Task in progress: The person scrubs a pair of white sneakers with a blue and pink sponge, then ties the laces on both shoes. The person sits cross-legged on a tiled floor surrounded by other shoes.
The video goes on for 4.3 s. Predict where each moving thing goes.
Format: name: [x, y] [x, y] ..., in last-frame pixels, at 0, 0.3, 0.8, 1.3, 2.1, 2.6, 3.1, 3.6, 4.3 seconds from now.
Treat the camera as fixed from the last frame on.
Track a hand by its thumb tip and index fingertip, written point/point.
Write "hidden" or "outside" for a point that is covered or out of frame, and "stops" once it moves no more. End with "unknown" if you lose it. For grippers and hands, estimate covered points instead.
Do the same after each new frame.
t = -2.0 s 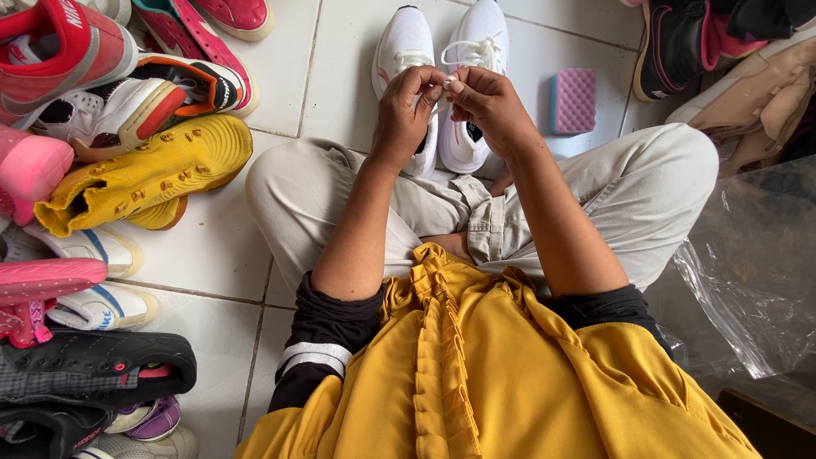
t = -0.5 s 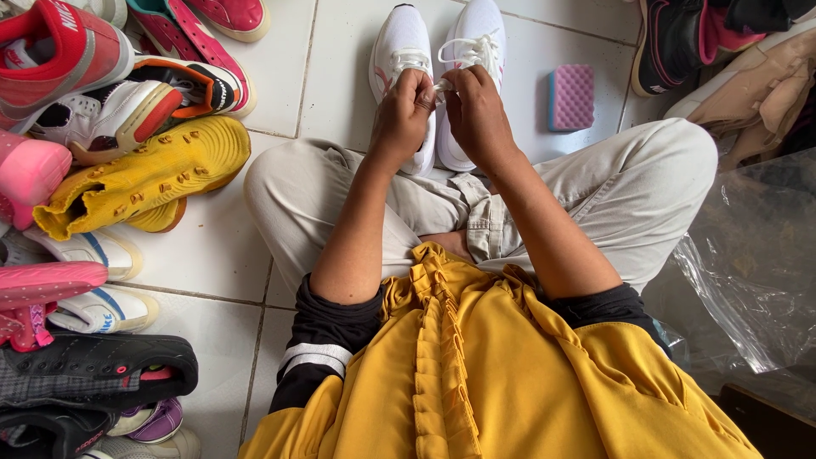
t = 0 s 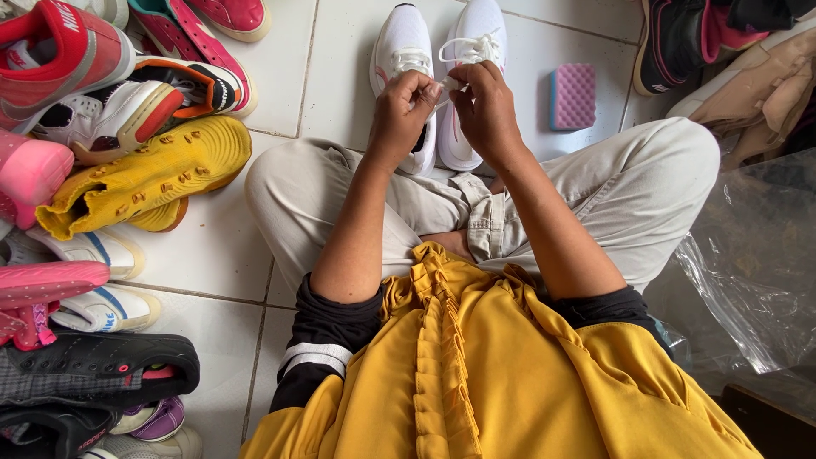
left hand: [436, 86]/[431, 95] [417, 86]/[416, 97] [424, 82]/[425, 81] [426, 78]/[434, 79] [427, 52]/[434, 56] [425, 50]/[432, 55] [425, 52]/[432, 56] [423, 50]/[430, 56] [460, 86]/[455, 69]
right hand: [458, 90]/[452, 75] [473, 81]/[461, 67] [478, 69]/[467, 57] [492, 49]/[507, 24] [515, 64]/[519, 39] [483, 69]/[491, 63] [535, 35]/[536, 31] [565, 28]/[565, 22] [447, 91]/[442, 70]

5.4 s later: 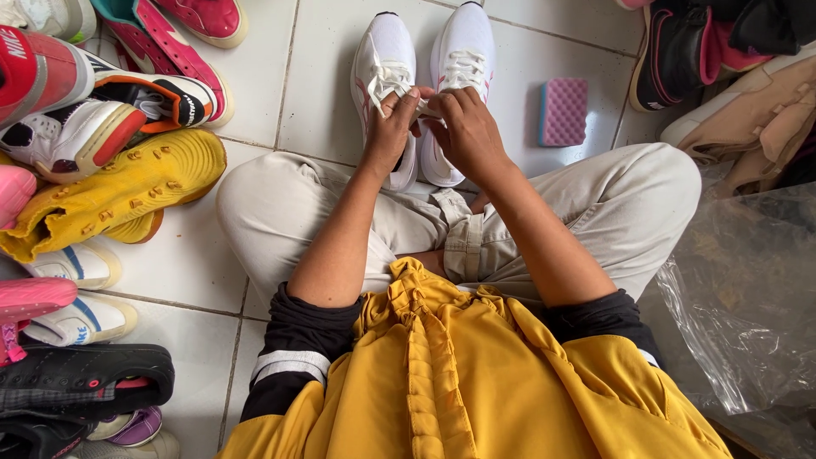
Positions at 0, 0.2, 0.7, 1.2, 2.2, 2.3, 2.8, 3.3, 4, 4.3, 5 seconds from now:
white sneaker with pink stripes: [384, 79] [384, 79] [384, 79] [384, 79] [384, 79] [384, 79] [384, 79] [404, 88] [409, 95] [422, 80] [407, 80]
white sneaker with pink stripes: [462, 74] [462, 74] [462, 74] [462, 74] [462, 74] [462, 74] [462, 74] [465, 85] [471, 92] [478, 82] [471, 96]
left hand: [414, 89]/[433, 94] [419, 92]/[435, 92] [407, 116]/[413, 110] [437, 130]/[433, 111] [369, 118]/[361, 119] [362, 129]/[357, 131] [356, 117]/[349, 116] [363, 95]/[363, 94] [357, 89]/[358, 90] [438, 81]/[423, 87] [424, 97]/[424, 104]
right hand: [426, 118]/[431, 103] [434, 103]/[428, 97] [447, 111]/[440, 110] [452, 109]/[447, 116] [474, 90]/[472, 90] [475, 96]/[472, 96] [480, 95]/[481, 88] [476, 111]/[473, 80] [485, 90]/[489, 70] [439, 98]/[428, 74] [476, 76]/[468, 68]

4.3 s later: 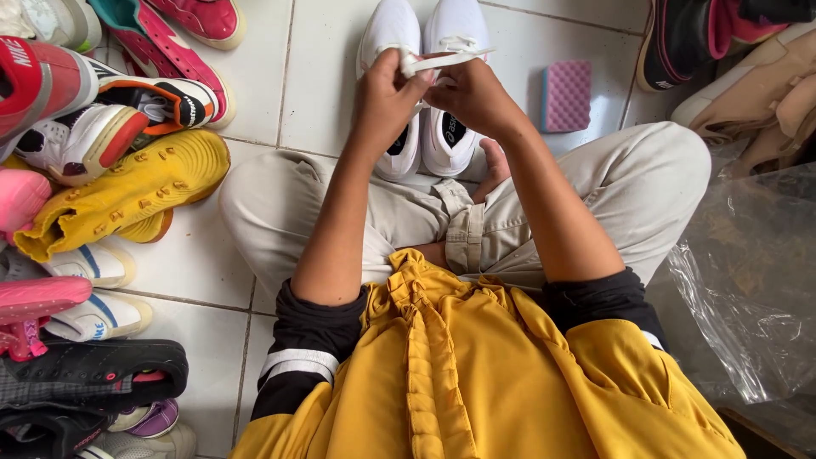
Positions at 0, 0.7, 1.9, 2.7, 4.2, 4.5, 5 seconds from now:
white sneaker with pink stripes: [393, 70] [388, 75] [375, 79] [370, 83] [378, 73] [371, 73] [368, 73]
white sneaker with pink stripes: [454, 70] [454, 87] [436, 95] [439, 76] [443, 67] [438, 66] [434, 65]
left hand: [427, 73]/[412, 80] [417, 90]/[419, 97] [433, 97]/[423, 108] [420, 90]/[415, 113] [408, 104]/[404, 88] [409, 100]/[414, 97] [424, 108]/[423, 106]
right hand: [430, 91]/[418, 67] [468, 67]/[461, 59] [421, 47]/[414, 34] [431, 112]/[434, 108] [428, 102]/[432, 98] stops

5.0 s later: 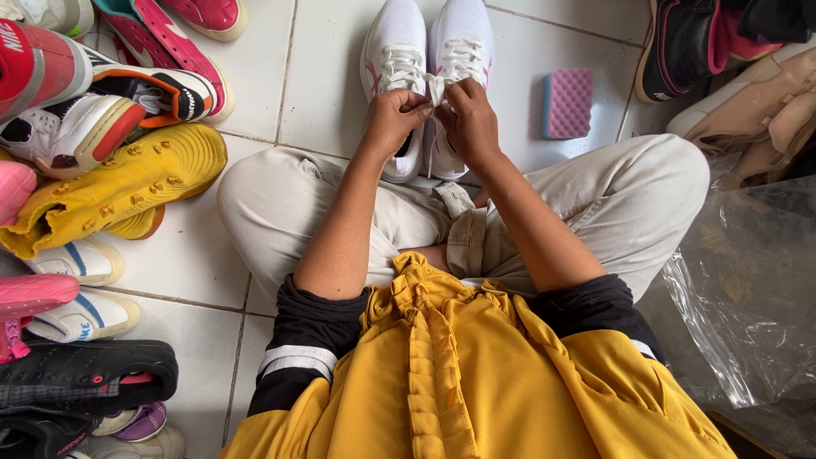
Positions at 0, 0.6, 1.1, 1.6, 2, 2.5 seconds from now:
white sneaker with pink stripes: [460, 66] [463, 66] [463, 77] [463, 79] [461, 83] [456, 83]
left hand: [432, 108]/[431, 106] [421, 103]/[418, 107] [403, 109]/[412, 106] [420, 106]/[413, 101] [353, 75]/[352, 92] [379, 74]/[377, 77]
right hand: [442, 105]/[447, 99] [436, 97]/[453, 107] [463, 103]/[489, 114] [467, 87]/[502, 109] [502, 68]/[494, 99] [474, 78]/[466, 104]

